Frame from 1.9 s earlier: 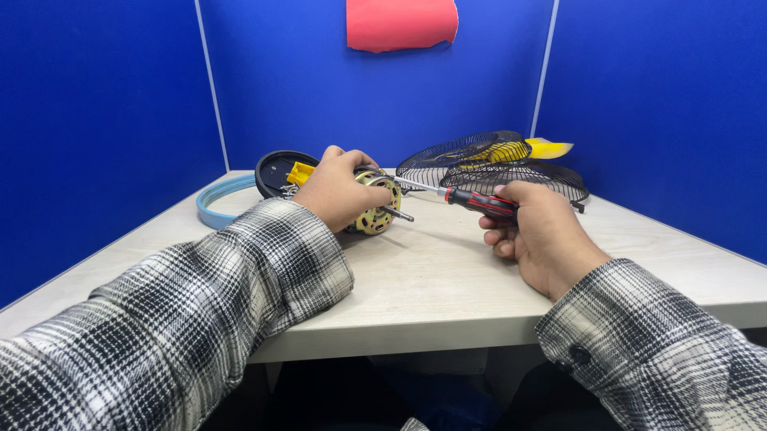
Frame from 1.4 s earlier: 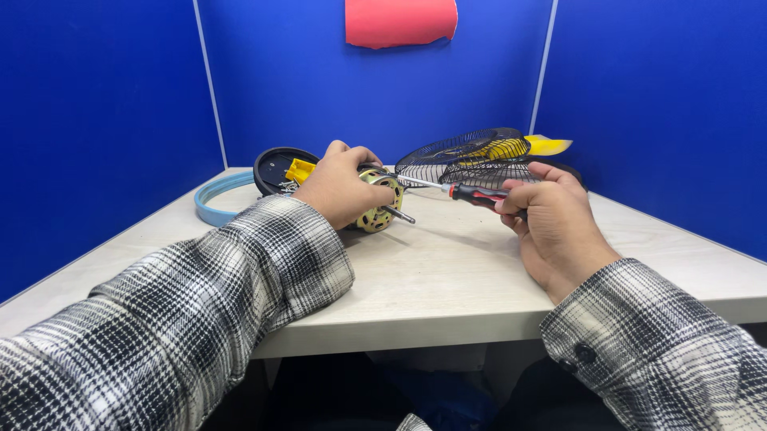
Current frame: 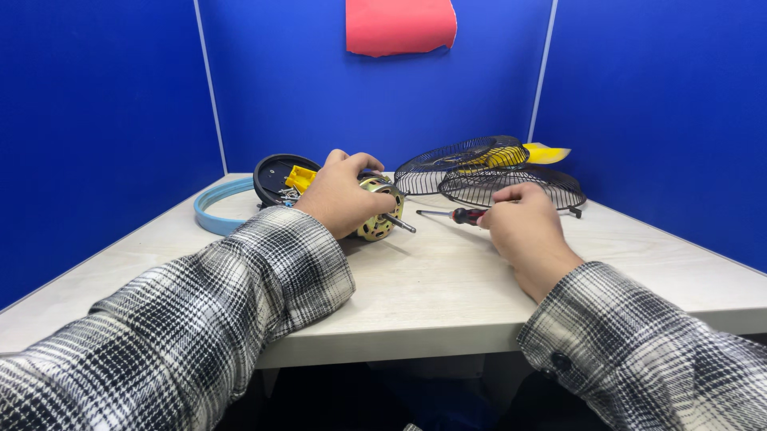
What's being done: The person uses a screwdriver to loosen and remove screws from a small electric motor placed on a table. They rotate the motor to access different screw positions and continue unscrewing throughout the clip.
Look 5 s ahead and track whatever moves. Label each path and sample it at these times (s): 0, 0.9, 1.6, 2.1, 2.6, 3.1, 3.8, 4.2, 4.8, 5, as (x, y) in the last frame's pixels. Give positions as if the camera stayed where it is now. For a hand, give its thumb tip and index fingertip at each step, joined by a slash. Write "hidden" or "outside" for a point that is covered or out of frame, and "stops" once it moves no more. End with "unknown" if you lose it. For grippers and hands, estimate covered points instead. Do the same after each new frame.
red and black screwdriver: (467, 215) (443, 227) stops
small brass-colored electric motor: (372, 207) (391, 216) stops
left hand: (391, 205)/(378, 176) (441, 210)/(394, 183) (440, 202)/(398, 177) (440, 202)/(400, 180) (434, 204)/(398, 182) (433, 203)/(400, 180) (435, 203)/(399, 176) (429, 187)/(407, 190) (397, 171)/(393, 183) (396, 171)/(397, 184)
right hand: (484, 219)/(492, 201) (423, 179)/(428, 188) (423, 179)/(426, 193) (424, 181)/(427, 196) (422, 183)/(426, 194) (424, 184)/(427, 196) (425, 183)/(427, 195) (428, 184)/(426, 193) (421, 183)/(421, 192) (421, 182)/(421, 191)

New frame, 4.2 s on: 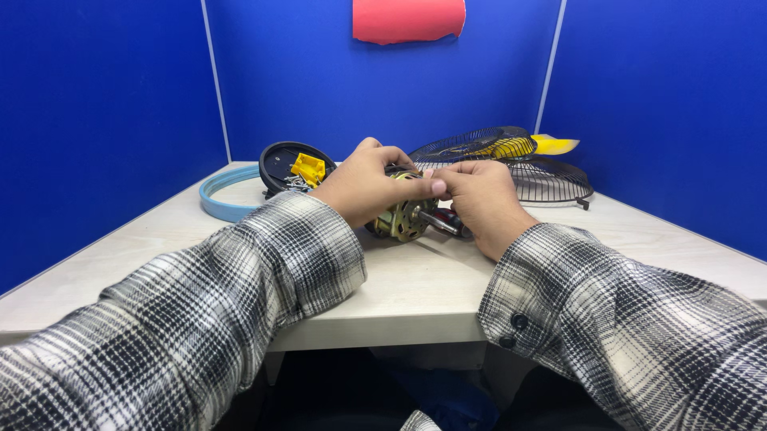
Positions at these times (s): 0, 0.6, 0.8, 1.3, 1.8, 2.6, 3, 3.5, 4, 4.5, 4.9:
long silver screw: hidden hidden hidden hidden (425, 182) (433, 161) (434, 162) (432, 163) (435, 160) stops
left hand: (434, 178)/(411, 181) (401, 162)/(397, 174) (400, 161)/(400, 175) (349, 144)/(346, 148) (380, 119)/(377, 120) (422, 156)/(422, 151) (423, 161)/(425, 153) (420, 163)/(423, 159) (422, 157)/(428, 153) (429, 154)/(432, 150) (429, 156)/(430, 152)
right hand: (433, 176)/(430, 185) (426, 174)/(425, 184) (426, 173)/(425, 182) (428, 174)/(426, 183) (433, 176)/(445, 167) (448, 165)/(467, 146) (449, 164)/(470, 142) (448, 159)/(453, 151) (450, 157)/(451, 147) (458, 155)/(468, 142) (459, 153)/(474, 143)

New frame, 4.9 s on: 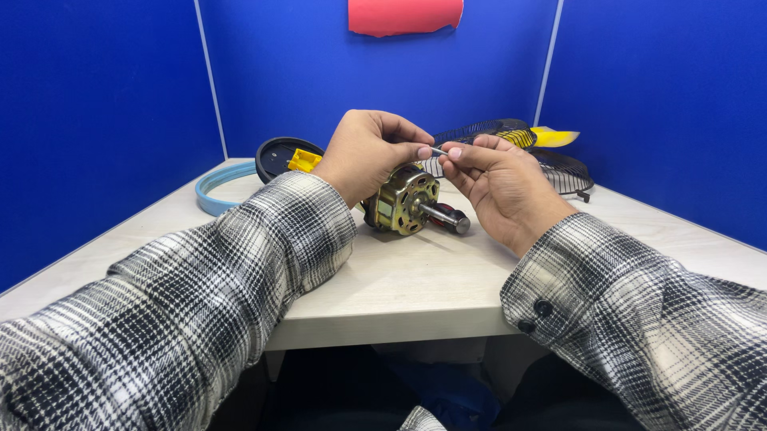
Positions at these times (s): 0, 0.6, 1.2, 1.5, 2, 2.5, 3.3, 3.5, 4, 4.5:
left hand: (428, 151)/(429, 147) (425, 146)/(425, 154) (428, 147)/(431, 150) (422, 143)/(428, 147) (427, 143)/(431, 148) (429, 145)/(434, 149) (431, 148)/(435, 149) (433, 154)/(432, 130) (431, 154)/(427, 111) (431, 150)/(427, 112)
right hand: (458, 147)/(473, 138) (454, 146)/(467, 139) (443, 149)/(441, 167) (438, 159)/(438, 162) (444, 151)/(439, 162) (454, 148)/(443, 167) (445, 156)/(444, 166) (449, 152)/(444, 168) stops

